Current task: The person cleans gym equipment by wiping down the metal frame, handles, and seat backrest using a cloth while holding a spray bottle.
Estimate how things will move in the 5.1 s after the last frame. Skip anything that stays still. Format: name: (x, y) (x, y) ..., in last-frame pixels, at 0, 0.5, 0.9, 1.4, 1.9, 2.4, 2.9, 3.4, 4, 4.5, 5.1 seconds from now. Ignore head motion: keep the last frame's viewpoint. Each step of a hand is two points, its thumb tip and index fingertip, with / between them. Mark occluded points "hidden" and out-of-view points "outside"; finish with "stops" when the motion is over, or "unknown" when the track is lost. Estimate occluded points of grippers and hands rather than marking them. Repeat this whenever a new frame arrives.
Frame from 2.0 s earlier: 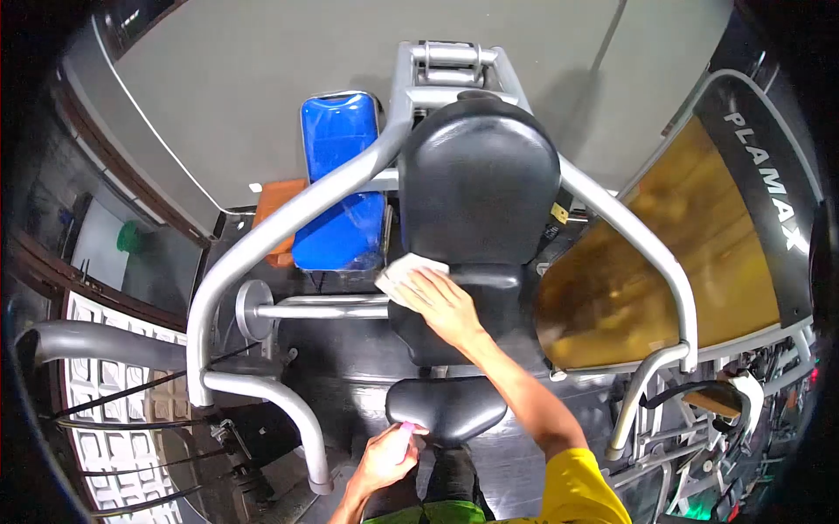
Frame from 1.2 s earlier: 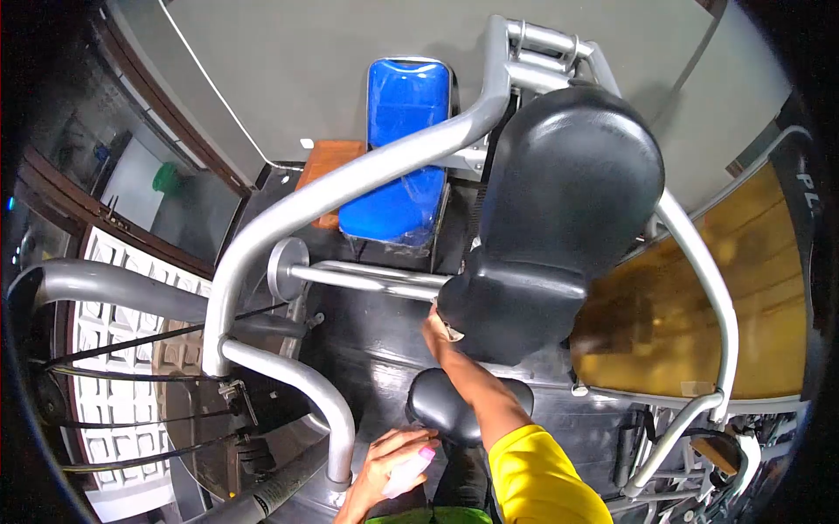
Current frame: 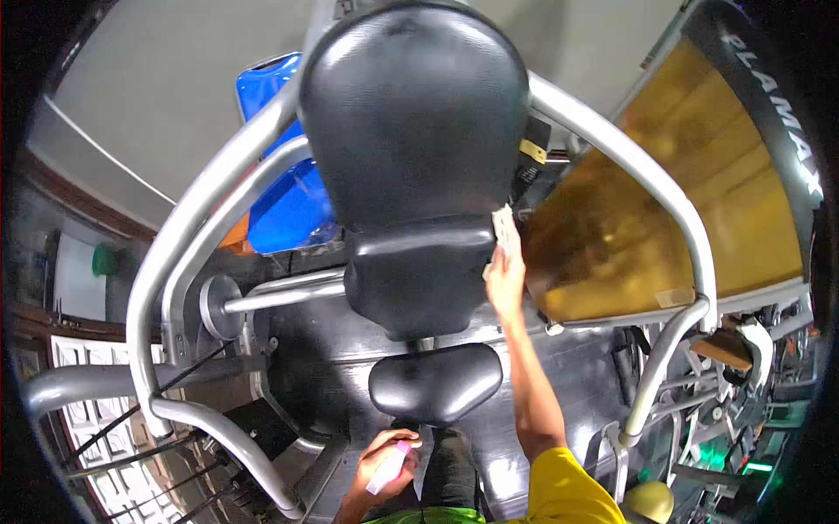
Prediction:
off-white cleaning cloth: (503, 231) (472, 318) (457, 336) (403, 350) (444, 340) (471, 245) (418, 251) (373, 265) (363, 272) (467, 279) (446, 297)
spray bottle with pink top: (388, 468) (399, 459) (403, 456) (382, 467) (390, 465) (382, 474) (378, 453) (371, 447) (387, 466) (386, 477) (386, 478)
left hand: (411, 463)/(417, 446) (420, 453)/(426, 438) (419, 447)/(425, 432) (398, 460)/(404, 441) (406, 459)/(411, 444) (397, 466)/(398, 461) (405, 453)/(406, 443) (395, 449)/(396, 438) (411, 462)/(408, 454) (408, 474)/(404, 465) (404, 474)/(402, 465)
right hand: (507, 248)/(511, 221) (483, 309)/(487, 299) (468, 326)/(474, 310) (407, 344)/(407, 339) (455, 332)/(452, 326) (457, 282)/(461, 255) (440, 283)/(415, 262) (383, 299)/(358, 277) (362, 302)/(340, 281) (476, 305)/(458, 288) (471, 272)/(466, 257)

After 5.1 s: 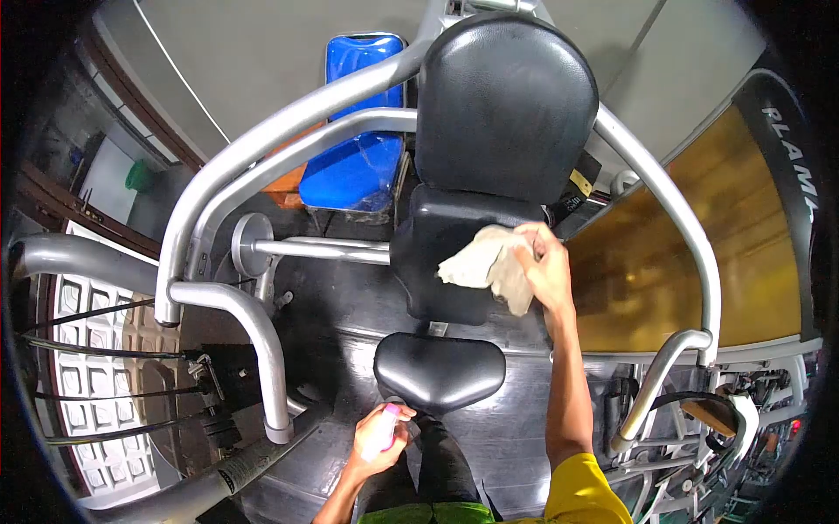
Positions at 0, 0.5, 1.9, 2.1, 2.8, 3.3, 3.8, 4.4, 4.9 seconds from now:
off-white cleaning cloth: (492, 266) (499, 227) (429, 241) (419, 242) (531, 264) (408, 256) (427, 322) (440, 233) (437, 298)
spray bottle with pink top: (384, 428) (388, 424) (399, 434) (409, 434) (374, 429) (360, 431) (358, 439) (371, 430) (370, 427)
left hand: (403, 430)/(405, 418) (406, 426)/(410, 413) (418, 436)/(422, 421) (427, 434)/(433, 420) (394, 430)/(397, 417) (380, 435)/(383, 420) (378, 440)/(379, 427) (391, 433)/(395, 419) (387, 429)/(393, 415)
right hand: (518, 249)/(517, 235) (486, 243)/(514, 209) (415, 266)/(399, 252) (403, 268)/(392, 254) (522, 288)/(535, 257) (392, 269)/(381, 253) (410, 333)/(402, 323) (428, 254)/(416, 231) (429, 311)/(418, 293)

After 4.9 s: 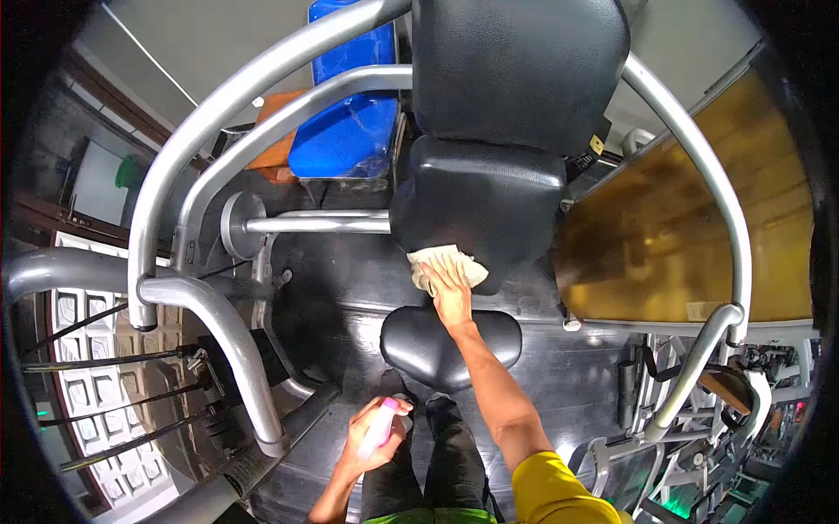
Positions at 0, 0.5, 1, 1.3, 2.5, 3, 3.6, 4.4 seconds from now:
off-white cleaning cloth: (446, 269) (435, 279) (475, 238) (472, 275) (470, 295) (448, 293) (522, 219) (525, 220)
spray bottle with pink top: (379, 426) (402, 432) (401, 431) (403, 430) (389, 443) (397, 440) (425, 412) (426, 404)
left hand: (398, 426)/(403, 411) (425, 432)/(427, 416) (425, 429)/(427, 416) (424, 432)/(427, 418) (408, 442)/(412, 428) (418, 440)/(424, 427) (449, 415)/(453, 400) (444, 410)/(451, 395)
right hand: (437, 283)/(424, 263) (457, 292)/(450, 265) (461, 258)/(449, 239) (465, 289)/(451, 273) (481, 289)/(489, 285) (461, 288)/(453, 280) (509, 239)/(507, 215) (515, 240)/(514, 217)

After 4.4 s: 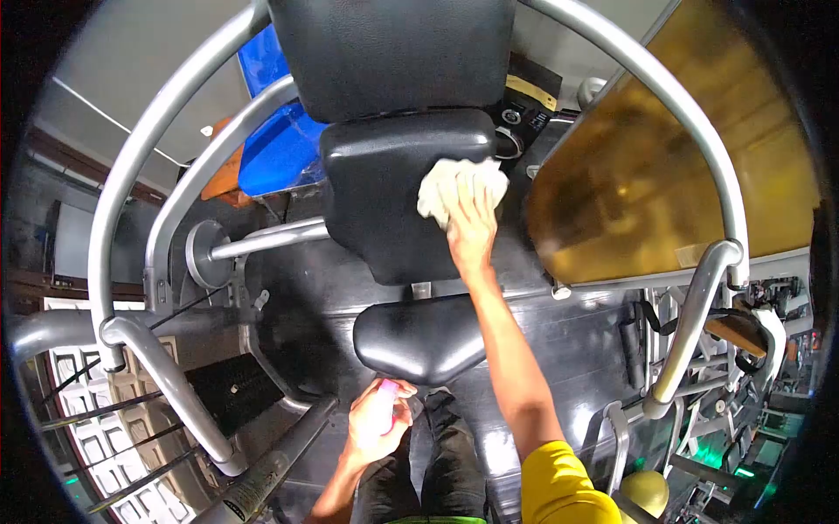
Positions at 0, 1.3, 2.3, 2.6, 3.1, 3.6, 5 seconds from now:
off-white cleaning cloth: (460, 189) (479, 253) (362, 292) (411, 274) (381, 265) (417, 196) (435, 302)
spray bottle with pink top: (381, 407) (377, 407) (361, 437) (355, 433) (348, 438) (339, 434) (333, 423)
left hand: (405, 412)/(405, 395) (403, 409)/(401, 391) (384, 433)/(380, 416) (379, 429)/(377, 411) (370, 436)/(367, 417) (369, 431)/(361, 410) (355, 429)/(354, 409)
right hand: (455, 213)/(445, 188) (477, 260)/(477, 247) (378, 284)/(374, 281) (426, 271)/(426, 261) (378, 284)/(385, 261) (416, 226)/(394, 193) (455, 298)/(441, 285)

